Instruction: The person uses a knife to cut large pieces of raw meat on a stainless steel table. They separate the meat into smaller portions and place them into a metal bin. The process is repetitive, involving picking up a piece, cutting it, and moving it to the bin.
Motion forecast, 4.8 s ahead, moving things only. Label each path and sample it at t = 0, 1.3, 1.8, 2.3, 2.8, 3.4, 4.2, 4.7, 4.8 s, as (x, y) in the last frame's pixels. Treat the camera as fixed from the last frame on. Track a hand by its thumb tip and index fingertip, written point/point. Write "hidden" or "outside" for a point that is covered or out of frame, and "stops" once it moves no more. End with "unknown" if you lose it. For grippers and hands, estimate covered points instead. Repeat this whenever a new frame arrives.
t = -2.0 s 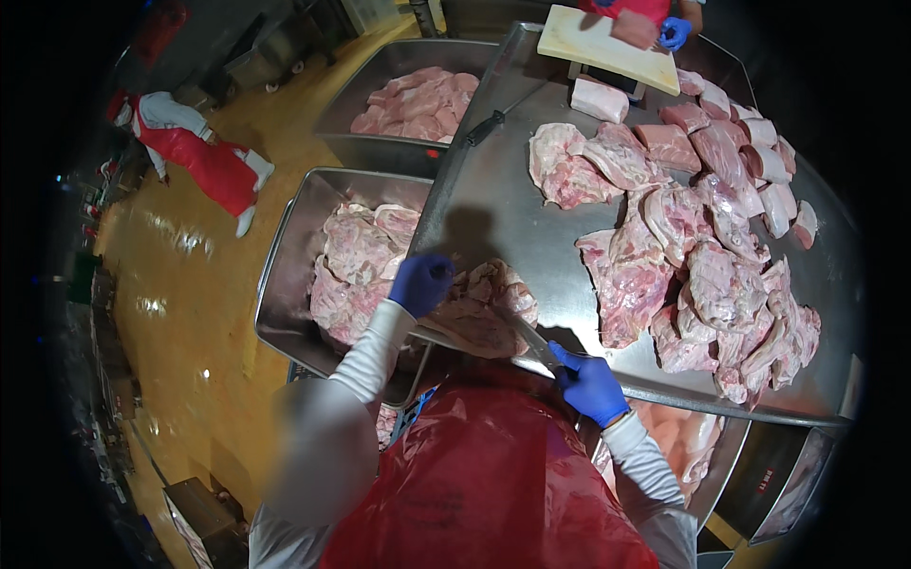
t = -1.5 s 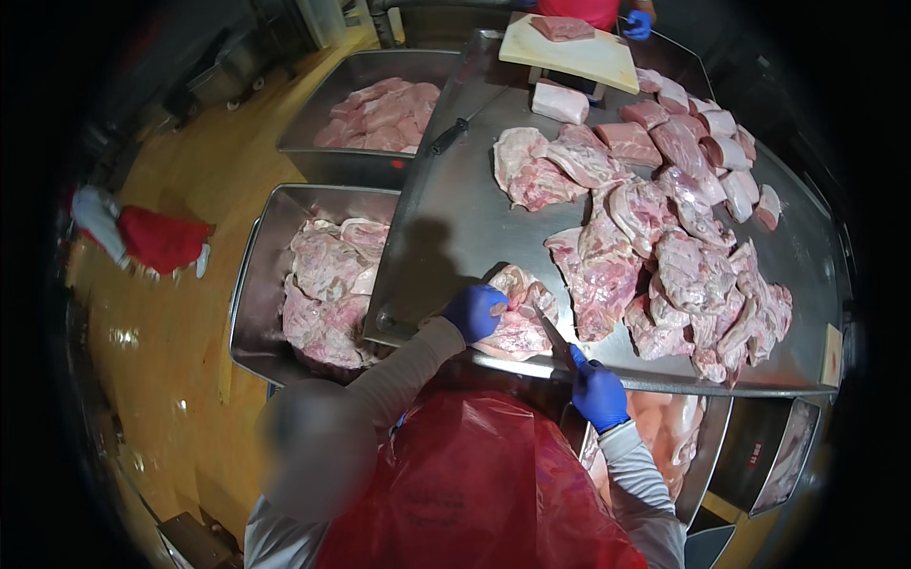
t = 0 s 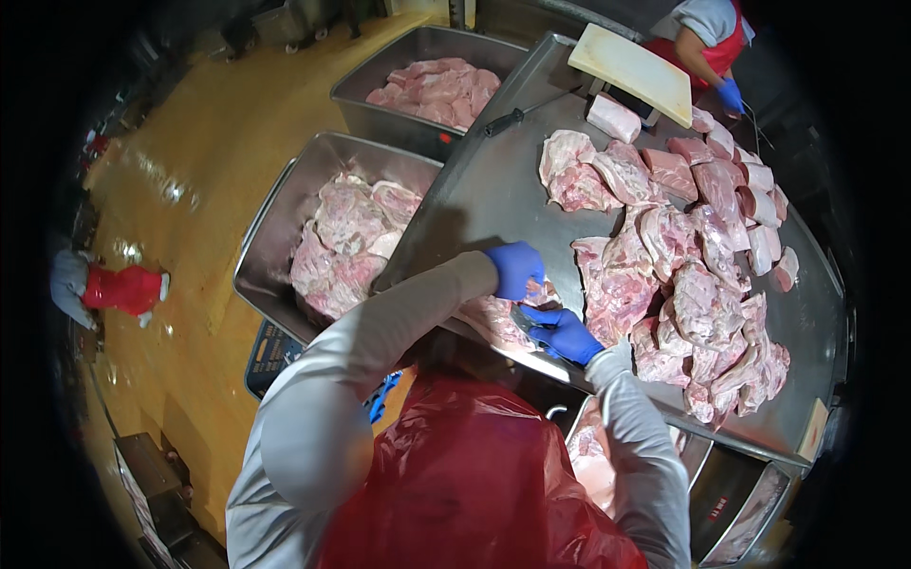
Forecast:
knife: (527, 321) (559, 353) (575, 338) (545, 308) (524, 317) (517, 298) (561, 342) (563, 321) (581, 333)
fatty raw meat slab: (501, 313) (514, 307) (525, 300) (530, 304) (523, 295) (528, 295) (510, 287) stops
left hand: (532, 290)/(528, 288) (408, 278)/(401, 263) (524, 263)/(528, 253) (511, 273)/(513, 265) (495, 261)/(494, 258) (500, 261)/(495, 258) (307, 344)/(306, 335) (480, 278)/(465, 254) (510, 282)/(494, 259)
right hand: (530, 331)/(520, 309) (583, 393)/(572, 359) (585, 372)/(580, 335) (558, 344)/(558, 311) (531, 344)/(536, 319) (523, 315)/(516, 301) (577, 371)/(577, 346) (576, 362)/(580, 333) (586, 373)/(596, 345)

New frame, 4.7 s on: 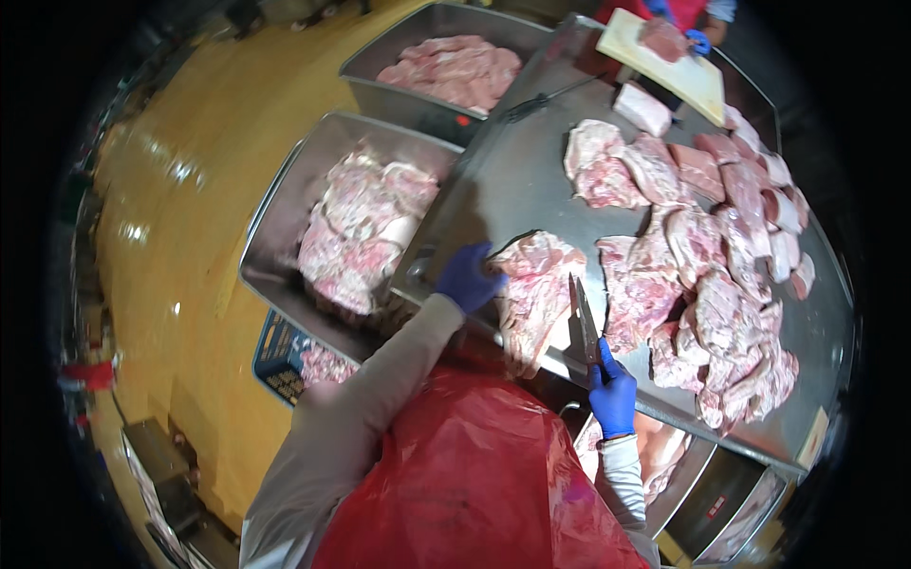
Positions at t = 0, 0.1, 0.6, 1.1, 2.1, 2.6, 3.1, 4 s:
knife: (587, 327) (604, 340) (612, 390) (612, 404) (571, 346) (560, 356) (566, 303) (505, 353)
fatty raw meat slab: (535, 294) (539, 293) (443, 186) (382, 193) stops
triangular pink raw meat slab: (636, 294) (636, 294) (636, 294) (636, 294) (531, 270) (524, 275) (530, 287) (533, 296)
left hand: (505, 276)/(490, 249) (534, 282)/(519, 255) (403, 176)/(405, 164) (579, 241)/(571, 218) (522, 285)/(532, 255) (519, 277)/(512, 273) (527, 296)/(520, 290) (575, 266)/(571, 254)
right hand: (597, 370)/(604, 341) (606, 382)/(618, 354) (594, 427)/(615, 408) (592, 438)/(614, 422) (576, 388)/(584, 356) (567, 401)/(571, 368) (577, 333)/(580, 309) (527, 372)/(518, 357)

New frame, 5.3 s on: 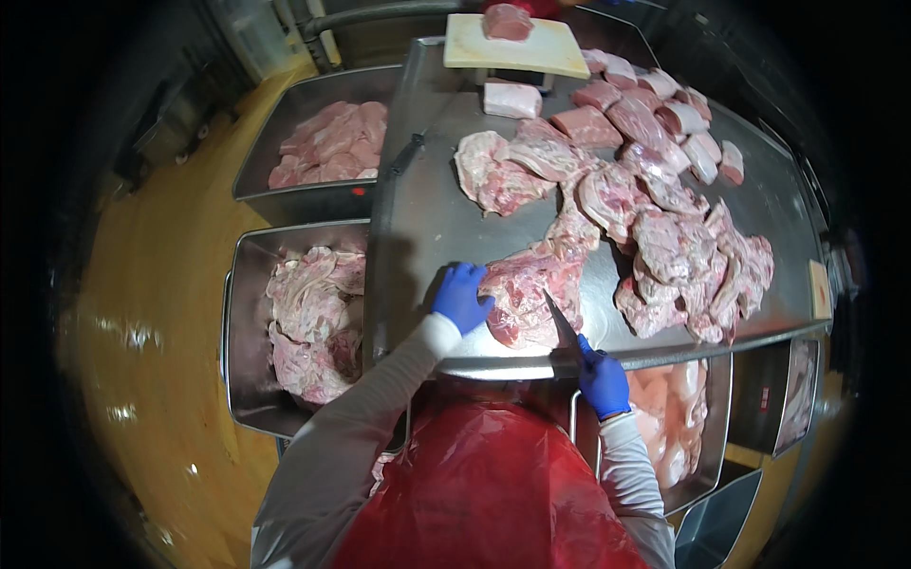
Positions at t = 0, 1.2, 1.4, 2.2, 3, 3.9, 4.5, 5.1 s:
knife: (565, 330) (502, 304) (526, 358) (554, 345) (581, 354) (607, 346) (595, 355) (534, 325)
triangular pink raw meat slab: (534, 293) (522, 293) (510, 300) (510, 300) (341, 323) (310, 294) stops
pale pink raw meat slab: (494, 175) (494, 175) (494, 175) (494, 175) (494, 175) (481, 183) (494, 200) (498, 277)
left hand: (492, 287)/(485, 272) (499, 300)/(494, 297) (469, 289)/(464, 292) (441, 339)/(438, 333) (307, 361)/(301, 347) (468, 203)/(463, 203) (476, 211)/(477, 205) (472, 292)/(475, 282)
right hand: (585, 363)/(580, 338) (519, 321)/(514, 313) (543, 371)/(530, 357) (582, 375)/(573, 348) (587, 389)/(595, 365) (614, 383)/(620, 364) (603, 389)/(609, 366) (563, 357)/(556, 328)

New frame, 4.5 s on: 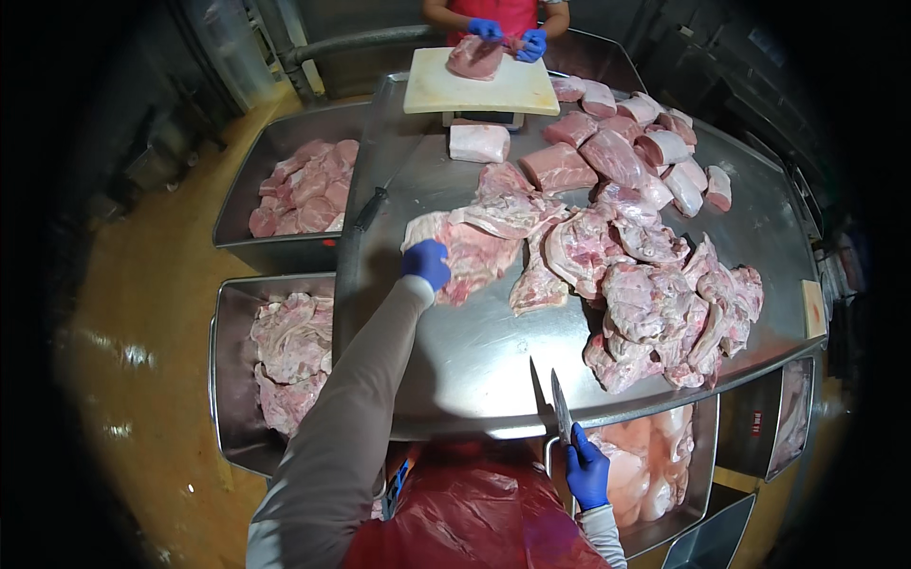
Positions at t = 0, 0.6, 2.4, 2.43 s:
knife: (562, 413) (497, 387) (518, 389) (513, 388)
pale pink raw meat slab: (460, 253) (459, 339) (458, 360) (458, 360)
left hand: (442, 264)/(444, 258) (434, 354)/(437, 345) (308, 498)/(300, 495) (313, 509)/(305, 506)
right hand: (569, 447)/(576, 424) (527, 418)/(518, 391) (544, 420)/(541, 405) (543, 419)/(540, 406)

